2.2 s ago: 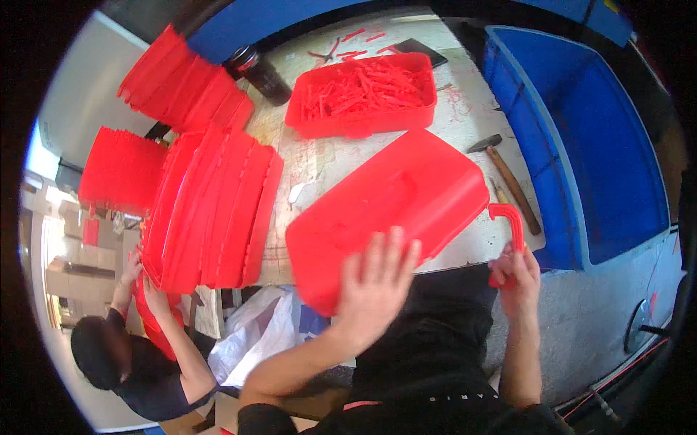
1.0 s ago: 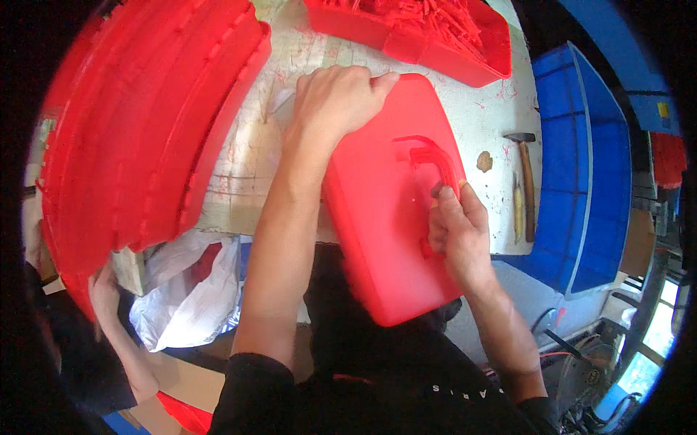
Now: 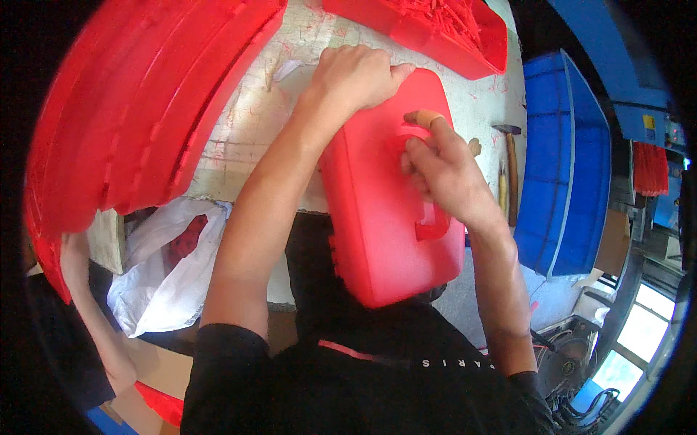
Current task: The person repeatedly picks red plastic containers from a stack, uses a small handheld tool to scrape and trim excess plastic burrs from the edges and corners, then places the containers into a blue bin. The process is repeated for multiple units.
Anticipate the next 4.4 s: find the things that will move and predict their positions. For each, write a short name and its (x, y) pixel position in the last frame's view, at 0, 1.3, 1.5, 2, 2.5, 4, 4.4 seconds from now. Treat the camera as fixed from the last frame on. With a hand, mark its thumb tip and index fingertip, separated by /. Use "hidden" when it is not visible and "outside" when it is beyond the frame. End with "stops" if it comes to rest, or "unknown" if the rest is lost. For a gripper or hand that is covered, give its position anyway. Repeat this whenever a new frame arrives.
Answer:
red plastic container lid: (392, 196) (392, 205) (394, 201) (387, 193) (381, 195) (388, 219) (408, 223)
red plastic handle: (438, 212) (426, 201) (432, 204) (425, 202) (414, 239) (392, 243) (433, 258)
small trimming knife: (503, 190) (503, 190) (503, 190) (503, 190) (503, 190) (458, 244) (451, 258)
left hand: (410, 66)/(374, 72) (422, 84)/(391, 84) (428, 89)/(392, 92) (428, 92)/(393, 96) (400, 81)/(370, 87) (326, 214)/(347, 196) (358, 249)/(375, 229)
right hand: (412, 146)/(409, 132) (435, 157)/(436, 148) (450, 167)/(448, 160) (437, 163)/(439, 157) (417, 152)/(418, 133) (462, 255)/(456, 251) (454, 268)/(455, 262)

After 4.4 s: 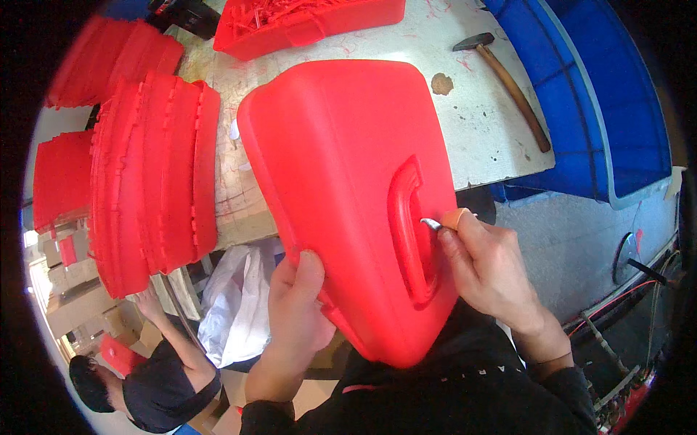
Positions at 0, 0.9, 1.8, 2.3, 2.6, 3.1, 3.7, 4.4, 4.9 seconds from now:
red plastic container lid: (354, 207) (284, 176) (89, 218) hidden hidden hidden hidden hidden hidden
small trimming knife: (436, 226) (467, 211) (445, 148) (503, 126) stops
red plastic container lid: hidden hidden (604, 79) (604, 79) (550, 79) hidden (313, 142) (317, 147) (311, 142)
left hand: (293, 252)/(323, 225) (270, 322)/(258, 240) (107, 165)/(96, 173) (367, 218)/(368, 221) (367, 284)/(367, 288) (419, 208)/(423, 197) (297, 241)/(282, 241) (281, 159)/(267, 131) (305, 99)/(297, 83)
right hand: (446, 237)/(446, 229) (440, 216)/(453, 193) (461, 162)/(460, 148) (554, 24)/(550, 12) (525, 94)/(523, 73) unknown

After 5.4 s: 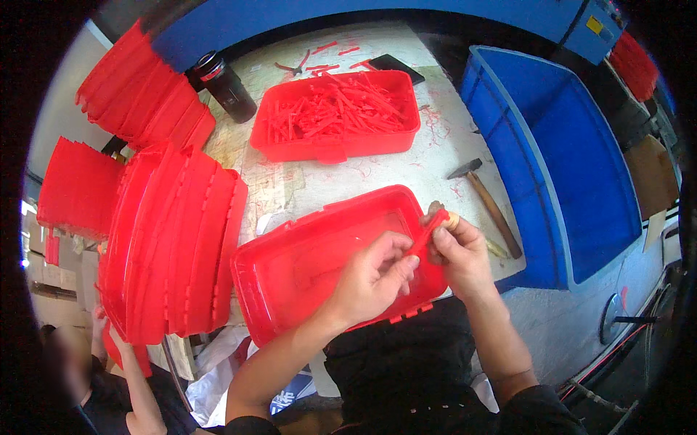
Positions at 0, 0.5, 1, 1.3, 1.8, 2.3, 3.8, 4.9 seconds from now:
red plastic container lid: (327, 266) (327, 266) (352, 301) (345, 311) (338, 305) (373, 301) (383, 304) (391, 311)
small red plastic strip: (427, 234) (478, 265) (430, 223) hidden hidden hidden hidden hidden
left hand: (414, 259)/(415, 248) (435, 239)/(453, 221) (351, 204)/(345, 195) (352, 227)/(344, 213) (359, 232)/(347, 219) (358, 224)/(348, 217) (366, 234)/(357, 231) (357, 229)/(352, 226)
right hand: (434, 234)/(427, 221) (485, 280)/(487, 261) (442, 234)/(436, 220) (390, 231)/(381, 216) (386, 232)/(385, 226) (382, 226)/(394, 228) (385, 230)/(379, 242) (375, 231)/(383, 234)

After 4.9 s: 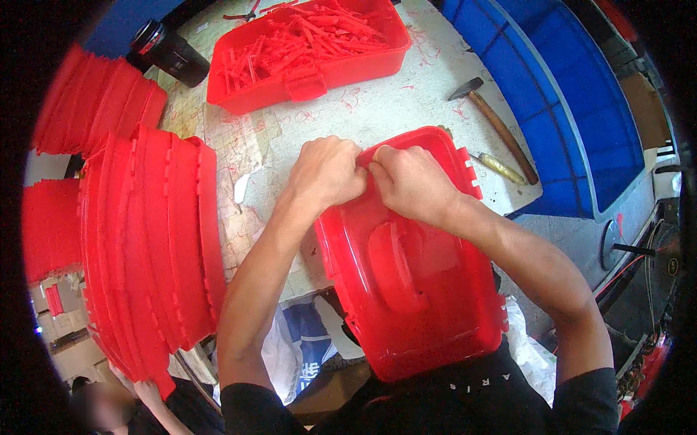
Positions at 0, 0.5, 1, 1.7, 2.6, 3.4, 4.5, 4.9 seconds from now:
red plastic container lid: (412, 261) (411, 259) (413, 257) (414, 257) (362, 241) (387, 212) (387, 212) (327, 221)
small red plastic strip: hidden hidden hidden hidden outside (478, 241) (506, 244) (513, 168)
left hand: (353, 170)/(346, 168) (363, 165)/(353, 161) (362, 164)/(353, 160) (387, 159)/(380, 149) (283, 160)/(262, 140) (482, 244)/(475, 258) (514, 160)/(503, 147) (375, 134)/(357, 114)
right hand: (377, 169)/(385, 172) (387, 157)/(378, 166) (383, 152)/(377, 164) (428, 155)/(433, 146) (362, 5)/(365, 5) (490, 255)/(492, 223) (507, 252)/(502, 249) (515, 183)/(509, 184)

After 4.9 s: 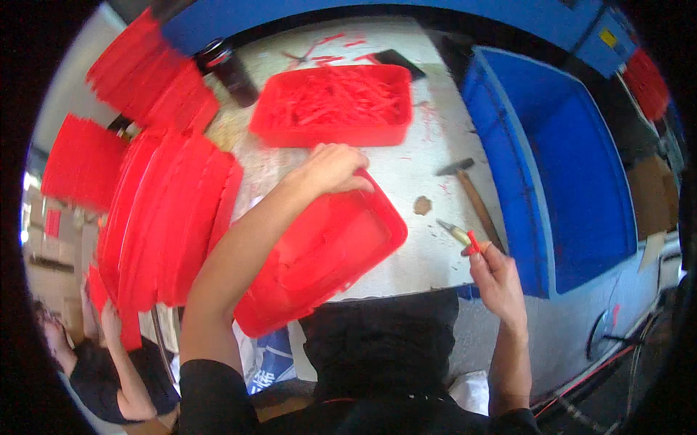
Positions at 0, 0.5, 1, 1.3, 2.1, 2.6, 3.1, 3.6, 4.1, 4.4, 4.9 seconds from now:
red plastic container lid: (316, 252) (334, 300) (345, 296) (352, 297) (355, 300) stops
left hand: (368, 192)/(360, 173) (322, 217)/(309, 203) (359, 216)/(345, 203) (359, 218)/(344, 207) (357, 218)/(345, 210) (360, 214)/(348, 209) (359, 215)/(351, 209) (361, 216)/(354, 210) (358, 211)/(352, 206) stops
right hand: (471, 254)/(468, 255) (368, 221)/(369, 217) (383, 214)/(390, 217) (389, 222)/(392, 223) (373, 214)/(383, 222) (374, 213)/(382, 220) (380, 223)/(386, 226) (382, 222)/(387, 222) (381, 215)/(386, 215) (374, 210)/(381, 212) (377, 208)/(381, 212)

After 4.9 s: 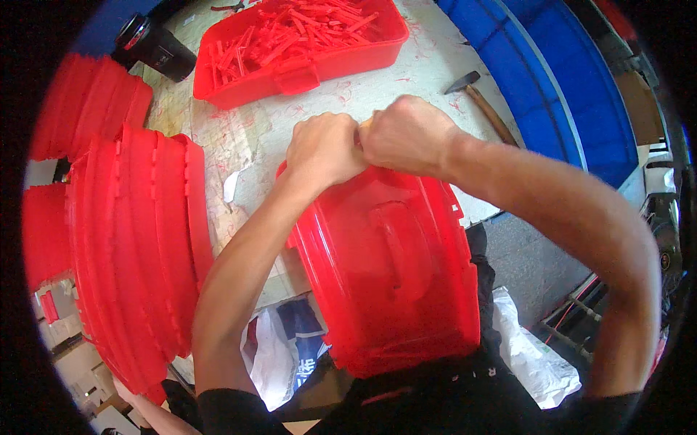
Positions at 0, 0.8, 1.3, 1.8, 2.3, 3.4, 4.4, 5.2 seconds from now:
small trimming knife: hidden hidden (484, 150) (500, 224) (476, 212) (464, 265) (481, 190) (500, 235)
red plastic container lid: (388, 259) (373, 252) (343, 258) (342, 259) (345, 215) (356, 215) (346, 212) (348, 208)
left hand: (359, 151)/(348, 147) (363, 138)/(360, 125) (271, 144)/(278, 134) (362, 95)/(332, 110) (397, 150)/(388, 124) (403, 143)/(388, 130) (408, 128)/(391, 124) (403, 127)/(381, 121)
right hand: (387, 145)/(392, 148) (386, 129)/(387, 119) (476, 144)/(477, 125) (492, 233)/(490, 224) (477, 205)/(468, 219) (468, 273)/(465, 272) (490, 194)/(493, 200) (482, 237)/(495, 224)

